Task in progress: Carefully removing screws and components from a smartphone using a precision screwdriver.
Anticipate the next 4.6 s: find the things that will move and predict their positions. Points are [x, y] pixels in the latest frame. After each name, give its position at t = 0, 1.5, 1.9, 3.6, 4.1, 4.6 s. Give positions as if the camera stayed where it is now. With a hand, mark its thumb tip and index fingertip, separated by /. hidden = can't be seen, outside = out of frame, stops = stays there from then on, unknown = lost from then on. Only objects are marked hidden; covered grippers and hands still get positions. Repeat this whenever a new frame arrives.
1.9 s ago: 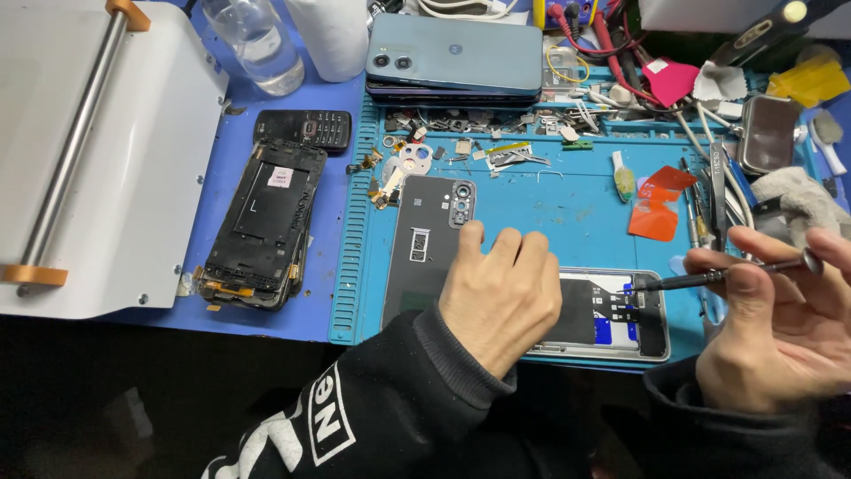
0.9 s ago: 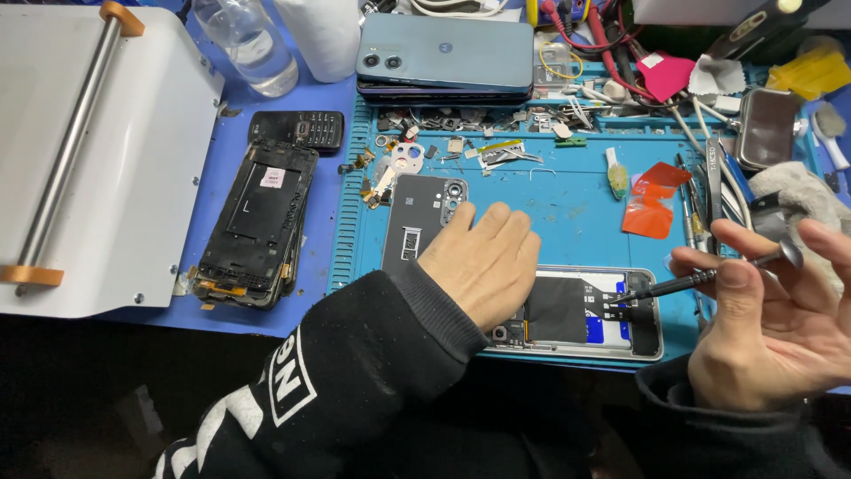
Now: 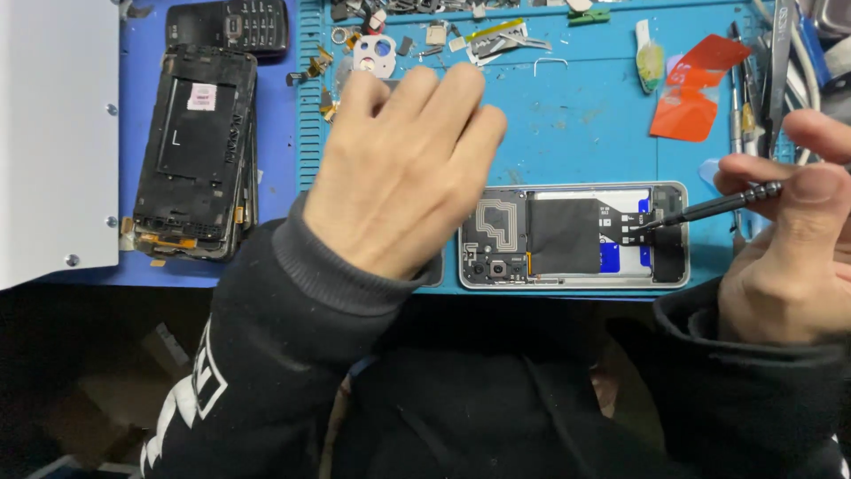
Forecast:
black precision screwdriver: [751, 197] [742, 215] [740, 221] hidden hidden [553, 177]
left hand: [469, 143]/[465, 150] [518, 191]/[507, 190] [521, 204]/[509, 197] [404, 260]/[407, 217] [474, 315]/[442, 220] [476, 315]/[443, 221]
right hand: [817, 195]/[792, 158] [812, 190]/outside [801, 194]/outside unknown

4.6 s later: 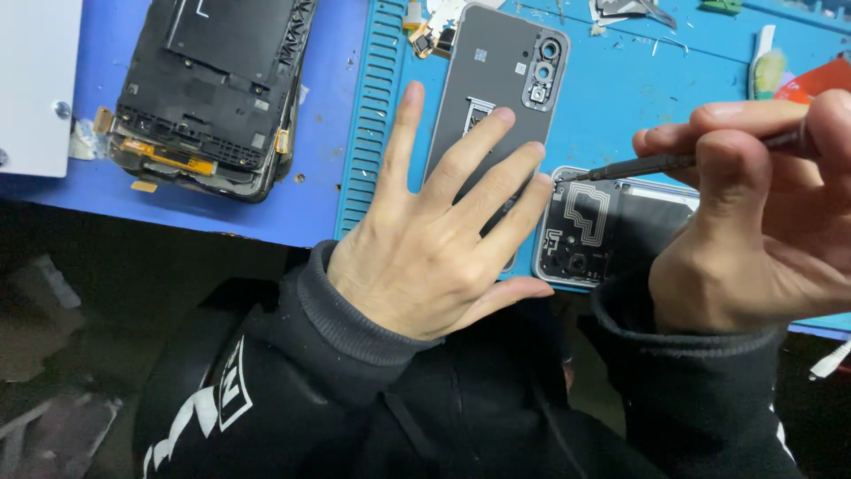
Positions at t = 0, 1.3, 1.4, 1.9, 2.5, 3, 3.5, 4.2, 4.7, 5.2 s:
black precision screwdriver: [685, 160] hidden hidden hidden hidden [724, 160] [726, 153] [727, 150] [709, 168] [724, 155]
left hand: [544, 301]/[533, 186] [617, 181]/[660, 137] [637, 180]/[667, 128] [603, 190]/[628, 162] [574, 185]/[600, 171] [574, 190]/[602, 174] [561, 188]/[592, 172] [561, 183]/[587, 170] [566, 183]/[590, 168] [555, 183]/[587, 163]
right hand: [836, 76]/outside [667, 154]/[771, 117] [671, 158]/[771, 111] [721, 155]/[788, 89] [685, 163]/[796, 97] [735, 150]/[820, 68] [692, 165]/[798, 70] [693, 161]/[794, 84] [701, 153]/[794, 79] [739, 152]/[799, 72]

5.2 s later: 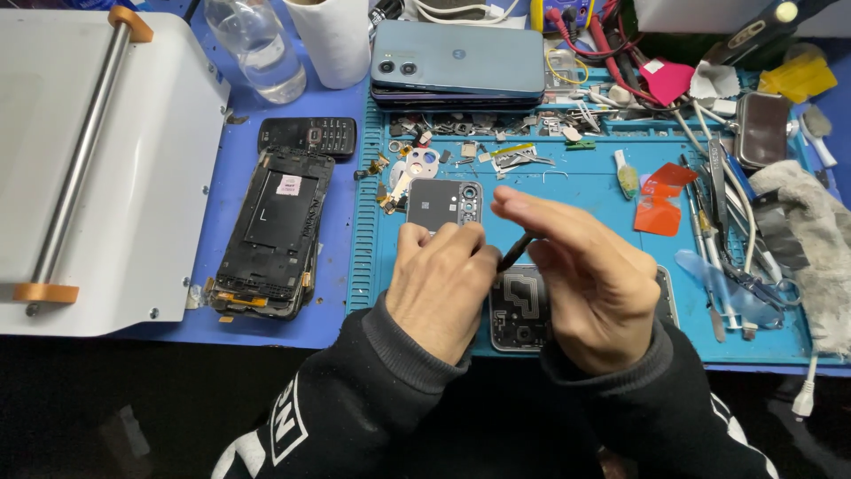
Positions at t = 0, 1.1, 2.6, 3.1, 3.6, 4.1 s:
black precision screwdriver: [520, 246] [522, 240] [660, 251] [697, 262] [692, 267] [692, 266]
left hand: [474, 280]/[490, 265] [471, 280]/[487, 264] [482, 280]/[481, 284] [494, 275]/[487, 277] [492, 272]/[483, 272] [493, 273]/[484, 279]
right hand: [537, 243]/[521, 207] [526, 241]/[524, 199] [657, 244]/[728, 208] [715, 254]/[783, 231] [707, 252]/[788, 225] [701, 250]/[794, 223]

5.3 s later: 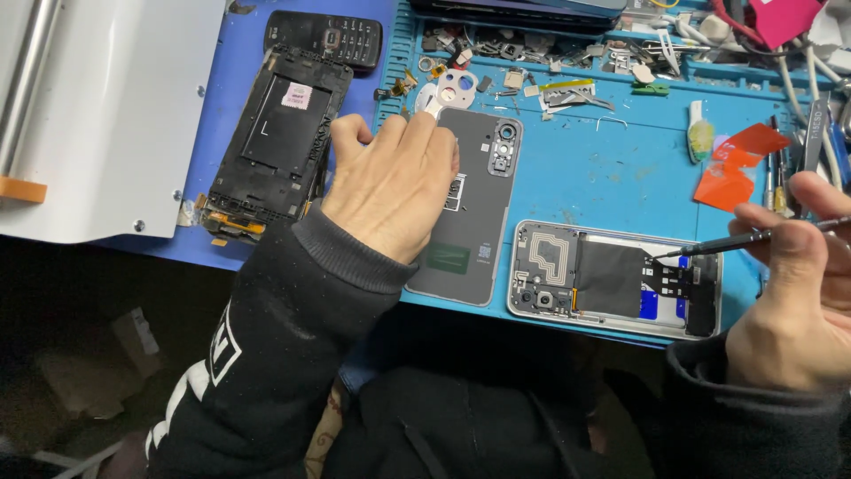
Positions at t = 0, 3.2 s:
left hand: [430, 178]/[443, 164] [609, 456]/[625, 441]
right hand: [793, 223]/[803, 196] [790, 247]/[809, 228]

